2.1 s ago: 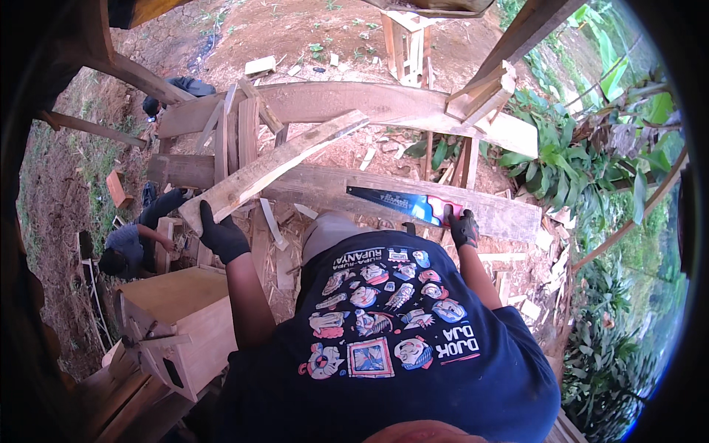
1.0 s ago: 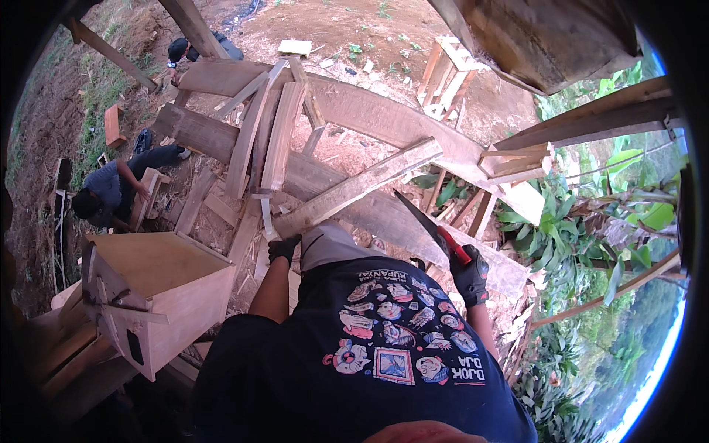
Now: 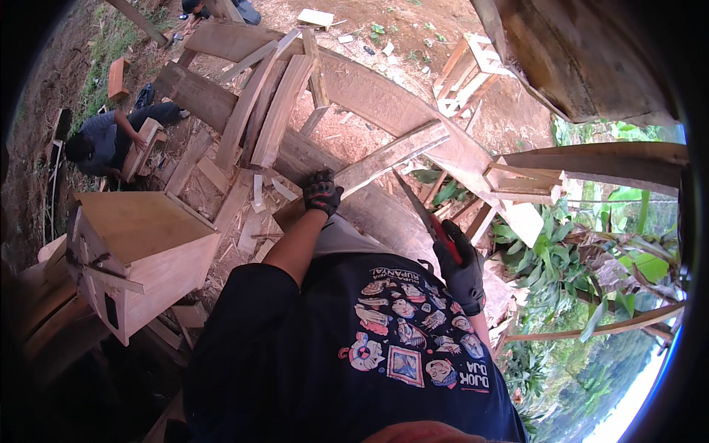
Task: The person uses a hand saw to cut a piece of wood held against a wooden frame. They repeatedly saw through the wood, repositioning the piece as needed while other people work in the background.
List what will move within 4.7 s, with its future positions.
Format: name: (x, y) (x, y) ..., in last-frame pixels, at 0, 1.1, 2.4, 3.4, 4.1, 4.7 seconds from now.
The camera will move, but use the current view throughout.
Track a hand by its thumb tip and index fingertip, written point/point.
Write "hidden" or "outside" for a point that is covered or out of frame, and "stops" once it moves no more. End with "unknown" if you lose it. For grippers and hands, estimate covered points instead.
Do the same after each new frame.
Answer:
hand saw with blue blade and red handle: (429, 219) (391, 177) (384, 158) (424, 241) (472, 270) (472, 270)
long narrow wooden plank: (360, 173) (367, 175) (366, 177) (374, 182) (422, 225) (425, 240)
left hand: (341, 188)/(328, 172) (359, 165)/(348, 166) (361, 166)/(350, 167) (384, 188)/(371, 172) (421, 237)/(409, 208) (418, 249)/(413, 216)
right hand: (438, 246)/(447, 227) (410, 209)/(414, 188) (403, 178)/(403, 158) (461, 246)/(472, 243) (476, 200)/(478, 200) (570, 244)/(565, 248)

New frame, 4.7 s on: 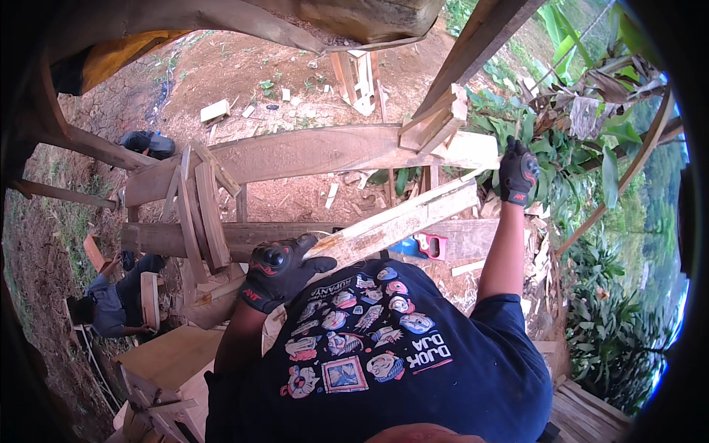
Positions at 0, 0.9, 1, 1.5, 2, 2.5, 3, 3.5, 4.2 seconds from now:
hand saw with blue blade and red handle: (410, 246) (390, 239) (394, 239) (394, 233) (356, 213) (350, 212) (325, 205) (327, 196) (324, 185)
long narrow wooden plank: (338, 250) (292, 254) (293, 254) (299, 246) (300, 253) stops
left hand: (331, 263)/(318, 238) (291, 256)/(277, 249) (292, 254)/(278, 247) (313, 251)/(287, 232) (322, 237)/(298, 222) (324, 243)/(302, 223) unknown
right hand: (510, 139)/(512, 146) (433, 242)/(449, 238) (437, 243)/(453, 239) (450, 223)/(455, 234) (399, 218)/(408, 223) (388, 221)/(397, 228) (346, 209)/(359, 217) (364, 199)/(377, 202) (352, 176)/(359, 181)

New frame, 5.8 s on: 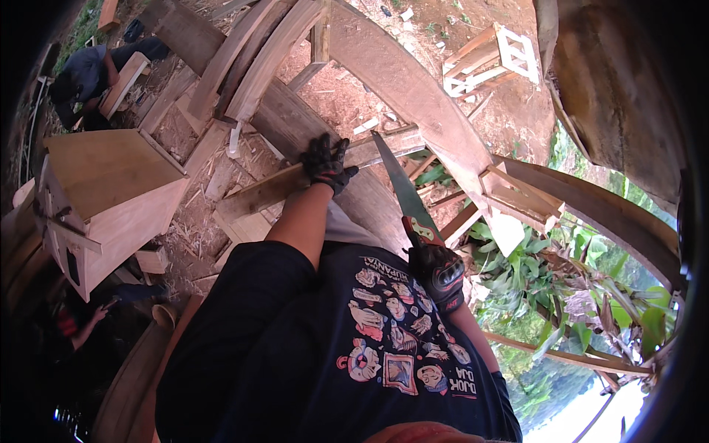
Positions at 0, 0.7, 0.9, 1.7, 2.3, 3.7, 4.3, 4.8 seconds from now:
hand saw with blue blade and red handle: (409, 200) (393, 153) (406, 177) (433, 184) (404, 234) (419, 258) stops
long narrow wooden plank: (322, 169) (323, 168) (322, 167) (321, 167) (326, 159) (343, 216) (324, 224) (349, 228)
left hand: (354, 169)/(343, 139) (354, 170)/(344, 140) (352, 168)/(342, 140) (353, 172)/(344, 142) (350, 171)/(345, 138) (375, 252)/(401, 206) (386, 263)/(406, 208) (381, 257)/(401, 204)
right hand: (415, 251)/(414, 238) (400, 186)/(389, 170) (414, 222)/(403, 202) (461, 224)/(463, 207) (432, 263)/(440, 263) (502, 231)/(500, 226) (448, 224)/(449, 225) (488, 247)/(498, 231)

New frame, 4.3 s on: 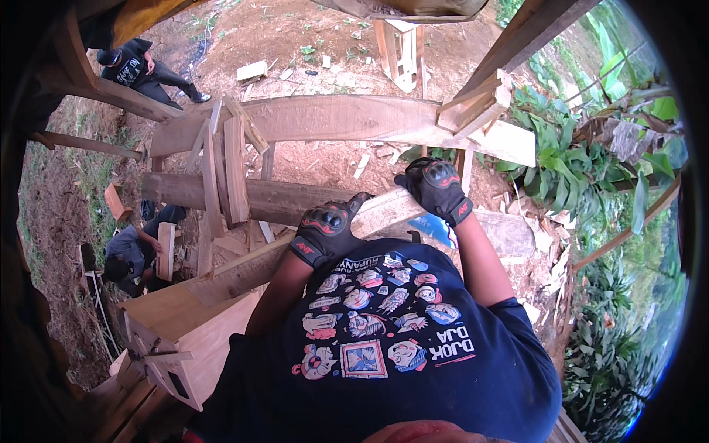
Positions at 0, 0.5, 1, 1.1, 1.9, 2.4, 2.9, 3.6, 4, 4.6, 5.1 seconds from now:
hand saw with blue blade and red handle: (434, 229) (434, 229) (434, 229) (434, 229) (412, 214) (418, 208) (384, 205) (353, 201) (358, 198) (356, 193) (349, 187)
long narrow wooden plank: (305, 244) (321, 235) (311, 248) (304, 249) (313, 233) (298, 260) (302, 262) (308, 255) (311, 254) (319, 256) (319, 248)
left hand: (372, 243)/(361, 194) (362, 241)/(350, 194) (371, 242)/(361, 200) (362, 239)/(350, 192) (339, 208)/(315, 196) (329, 238)/(310, 222) (334, 244)/(312, 227) (338, 237)/(321, 220) (344, 234)/(327, 215) (353, 236)/(337, 214) (353, 228)/(333, 213)
right hand: (402, 179)/(413, 179) (457, 167)/(462, 148) (451, 161)/(453, 173) (460, 167)/(461, 170) (482, 197)/(484, 193) (470, 213)/(465, 213) (421, 224)/(422, 201) (390, 227)/(372, 207) (392, 228)/(375, 209) (376, 208)/(364, 199) (369, 209)/(356, 199)

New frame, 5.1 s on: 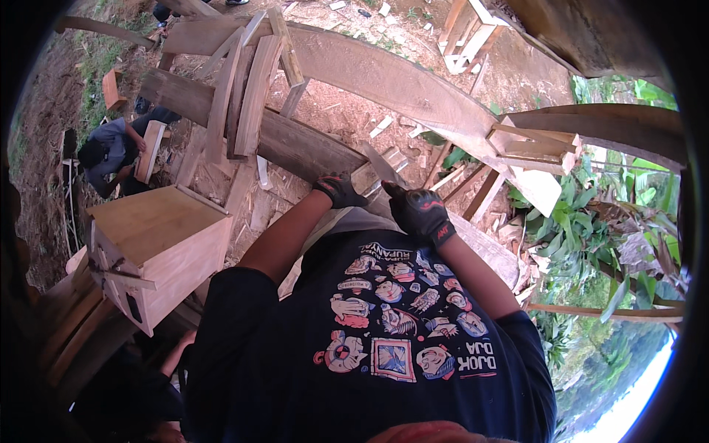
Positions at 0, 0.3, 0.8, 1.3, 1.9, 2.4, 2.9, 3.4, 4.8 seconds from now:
hand saw with blue blade and red handle: (385, 174) (389, 177) (396, 184) (417, 176) (427, 178) (431, 202) (394, 184) (393, 175) (468, 204)
long narrow wooden plank: (319, 210) (320, 208) (328, 223) (335, 221) (330, 219) (333, 217) (331, 209) (335, 218) (334, 209)
left hand: (363, 204)/(346, 178) (364, 207)/(348, 184) (374, 221)/(362, 200) (377, 218)/(362, 197) (375, 217)/(356, 194) (372, 217)/(355, 190) (374, 210)/(356, 190) (380, 210)/(372, 189) (372, 205)/(353, 185)
right hand: (394, 201)/(384, 184) (390, 207)/(380, 188) (395, 210)/(387, 188) (439, 195)/(442, 189) (415, 203)/(421, 204) (433, 218)/(435, 194) (397, 215)/(388, 194) (389, 203)/(381, 189) (485, 226)/(490, 209)

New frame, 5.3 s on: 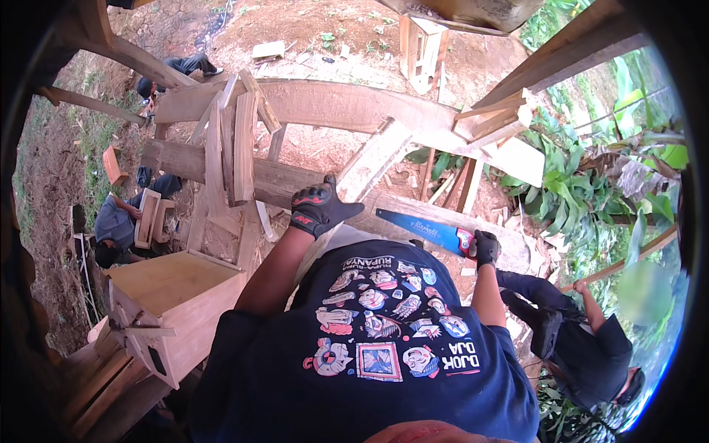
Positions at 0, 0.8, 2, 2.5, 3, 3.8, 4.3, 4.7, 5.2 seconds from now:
hand saw with blue blade and red handle: (432, 233) (437, 235) (431, 231) (430, 227) (433, 228) (417, 227) (404, 222) (380, 196) (342, 167)
long narrow wooden plank: (325, 210) (325, 245) (321, 230) (328, 186) (324, 195) (332, 186) (317, 181) (322, 180) (325, 181)
left hand: (361, 210)/(330, 188) (380, 241)/(359, 216) (370, 229)/(341, 198) (347, 165)/(319, 155) (316, 228)/(293, 221) (326, 215)/(313, 192) (317, 200)/(305, 181) (323, 185)/(304, 176) (309, 169)/(290, 168)
right hand: (477, 233)/(481, 236) (424, 182)/(435, 184) (472, 223)/(496, 220) (471, 231)/(484, 238) (471, 233)/(486, 236) (452, 250)/(453, 221) (435, 243)/(437, 223) (402, 227)/(403, 199) (365, 187)/(364, 163)

